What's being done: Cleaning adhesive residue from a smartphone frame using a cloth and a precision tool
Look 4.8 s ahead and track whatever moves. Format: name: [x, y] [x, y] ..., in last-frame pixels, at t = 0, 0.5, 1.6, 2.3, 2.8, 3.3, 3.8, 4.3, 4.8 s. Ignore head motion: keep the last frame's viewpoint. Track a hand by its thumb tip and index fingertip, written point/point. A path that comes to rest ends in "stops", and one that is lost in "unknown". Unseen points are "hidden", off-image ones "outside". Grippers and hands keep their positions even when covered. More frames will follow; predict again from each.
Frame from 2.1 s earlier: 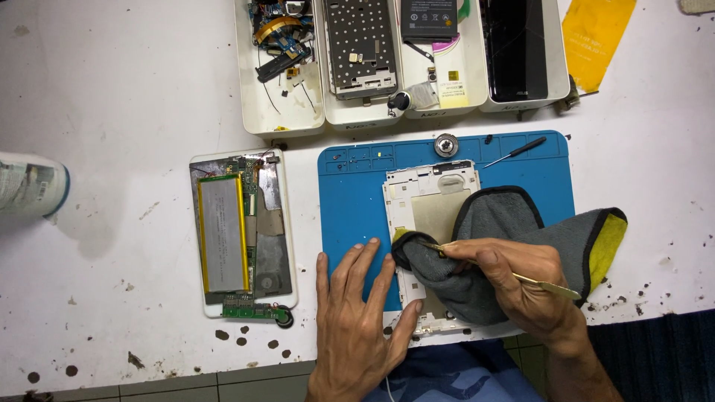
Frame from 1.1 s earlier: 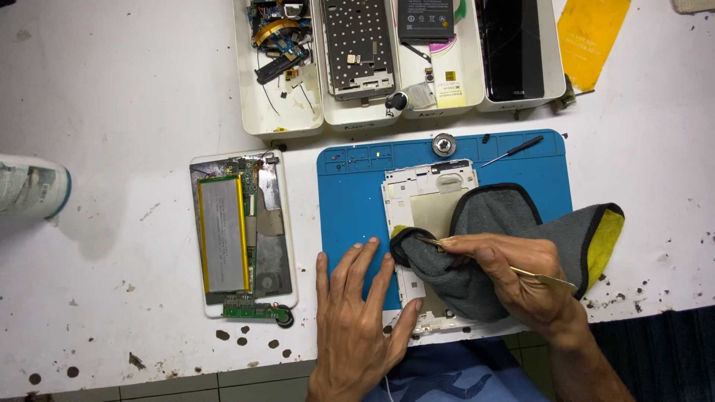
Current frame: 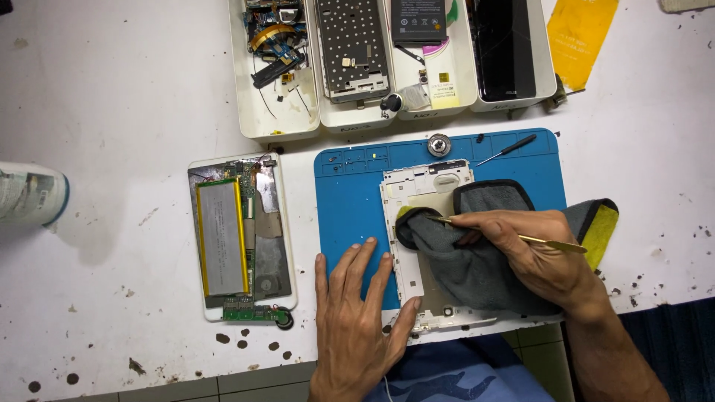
right hand: [485, 224]/[457, 218] [493, 214]/[464, 220] [474, 223]/[447, 223] [476, 228]/[449, 229] [478, 222]/[449, 226] [489, 221]/[462, 227] [479, 230]/[450, 231] [476, 224]/[450, 224] [480, 225]/[451, 232]

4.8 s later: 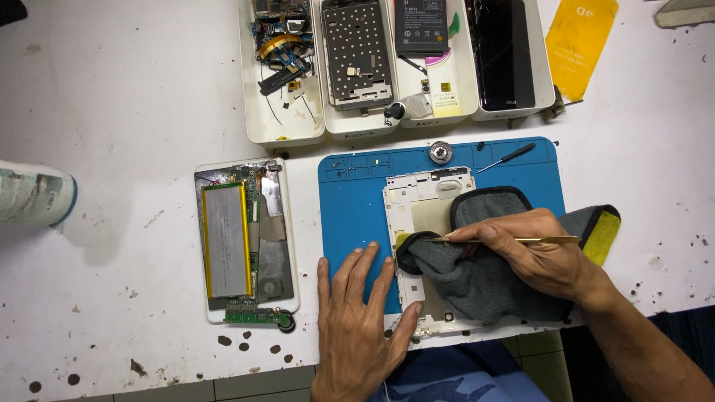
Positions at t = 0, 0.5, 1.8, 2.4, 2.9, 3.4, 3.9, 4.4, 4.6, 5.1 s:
grey and yellow microfiber cloth: [498, 259] [501, 257] [495, 256] [498, 257] [513, 257] [567, 273] [626, 275] [656, 314] [586, 289] [567, 267]
gold double-ended scraper tool: [505, 240] [514, 229] [498, 224] [503, 225] [546, 271] [694, 215] [709, 198] outside [633, 275] [525, 296]
left hand: [418, 302]/[393, 260] [418, 303]/[393, 260] [419, 303]/[392, 260] [420, 304]/[391, 261] [418, 289]/[414, 264] [520, 336]/[540, 336] outside [553, 314]/[571, 295] [470, 290]/[469, 284] [419, 268]/[413, 239]
right hand: [479, 230]/[451, 237] [488, 218]/[461, 223] [472, 219]/[446, 215] [486, 218]/[456, 221] [557, 265]/[510, 260] outside/[699, 224] unknown

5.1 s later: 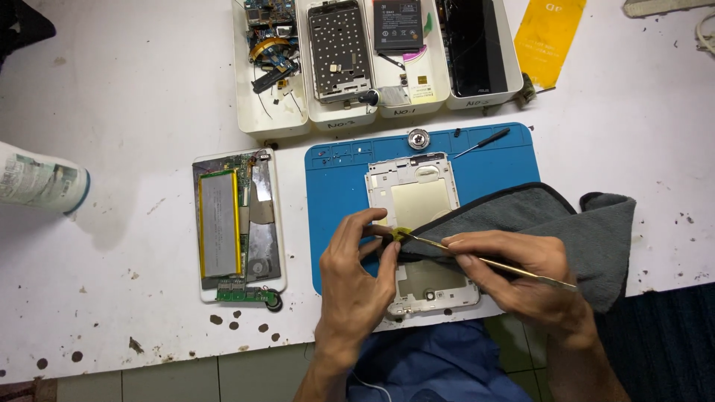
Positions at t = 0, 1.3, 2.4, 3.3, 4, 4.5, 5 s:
grey and yellow microfiber cloth: [531, 234] [499, 228] [529, 240] [504, 227] [518, 232] stops
gold double-ended scraper tool: [492, 262] [594, 248] [505, 263] [525, 215] [458, 231] stops
left hand: [395, 243]/[387, 214] [381, 257]/[382, 248] [376, 226]/[376, 214] [376, 251]/[374, 231] [382, 245]/[370, 215] [390, 259]/[370, 218] [391, 261]/[373, 220]
right hand: [459, 257]/[449, 246] [594, 243]/[566, 246] [452, 244]/[430, 239] [511, 242]/[521, 186] [423, 236]/[513, 192] [413, 237]/[467, 168] [414, 237]/[445, 176]

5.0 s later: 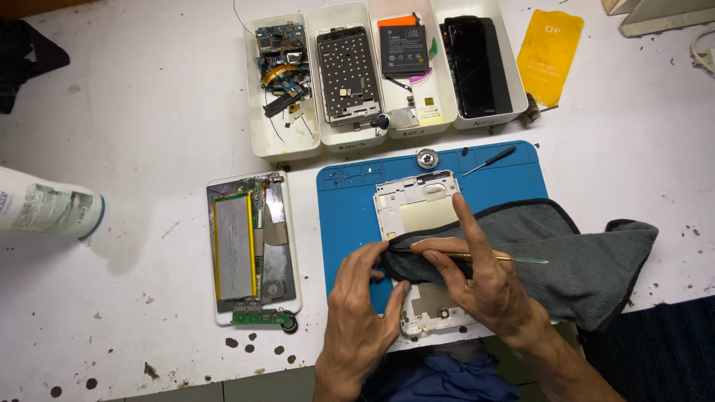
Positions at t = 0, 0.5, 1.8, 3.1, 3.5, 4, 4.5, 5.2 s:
grey and yellow microfiber cloth: [534, 255] [531, 254] [519, 243] [515, 242] [516, 240] [518, 241] [519, 240] [528, 254]
gold double-ended scraper tool: [469, 255] [471, 252] [472, 247] [463, 249] [464, 241] [470, 244] [468, 245] [630, 161]
left hand: [405, 284]/[387, 243] [405, 282]/[385, 242] [403, 277]/[381, 253] [401, 277]/[383, 252] [401, 279]/[372, 238] [400, 277]/[379, 241] [398, 276]/[389, 257] [401, 282]/[390, 258]
right hand: [428, 260]/[458, 202] [429, 254]/[453, 202] [433, 259]/[432, 221] [420, 255]/[416, 239] [424, 250]/[418, 235] [427, 252]/[423, 240] [424, 252]/[420, 237] [616, 170]/[640, 122]

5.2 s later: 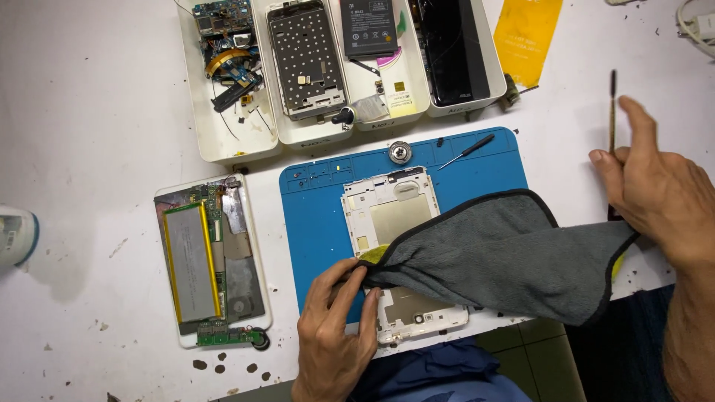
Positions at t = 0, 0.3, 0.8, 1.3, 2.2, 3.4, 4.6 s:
gold double-ended scraper tool: [612, 145] [590, 150] [584, 155] stops
small black-handled screwdriver: [467, 151] [467, 151] [482, 157] [396, 263] [386, 255] [382, 254] [432, 279]
left hand: [376, 290]/[362, 265] [375, 290]/[363, 266] [374, 290]/[364, 265] [370, 287]/[358, 254] [368, 290]/[326, 251] [375, 288]/[303, 242] [383, 299]/[387, 296]
right hand: [598, 154]/[624, 101] [584, 159]/[593, 125] [498, 172]/[495, 153] [399, 273]/[389, 257] [360, 285]/[360, 232] [367, 256]/[374, 249] [428, 284]/[411, 265]

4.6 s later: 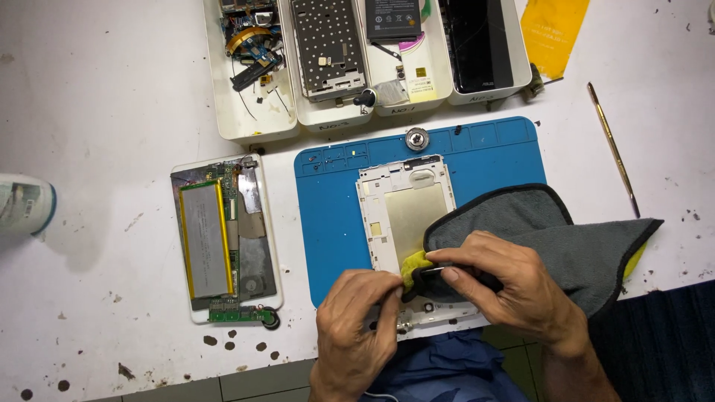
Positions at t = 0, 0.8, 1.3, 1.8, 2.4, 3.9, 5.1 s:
small black-handled screwdriver: [449, 267] [429, 253] [417, 248] [416, 250] [420, 252] stops
left hand: [398, 285]/[403, 282] [394, 261]/[378, 242] [390, 270]/[373, 251] [395, 274]/[371, 246] [397, 275]/[371, 246] [386, 287]/[373, 244] [386, 287]/[373, 245]
right hand: [444, 273]/[428, 253] [409, 255]/[407, 246] [398, 245]/[403, 241] [394, 246]/[404, 246] [397, 247]/[408, 247] [400, 241]/[409, 239] [400, 247]/[409, 243]

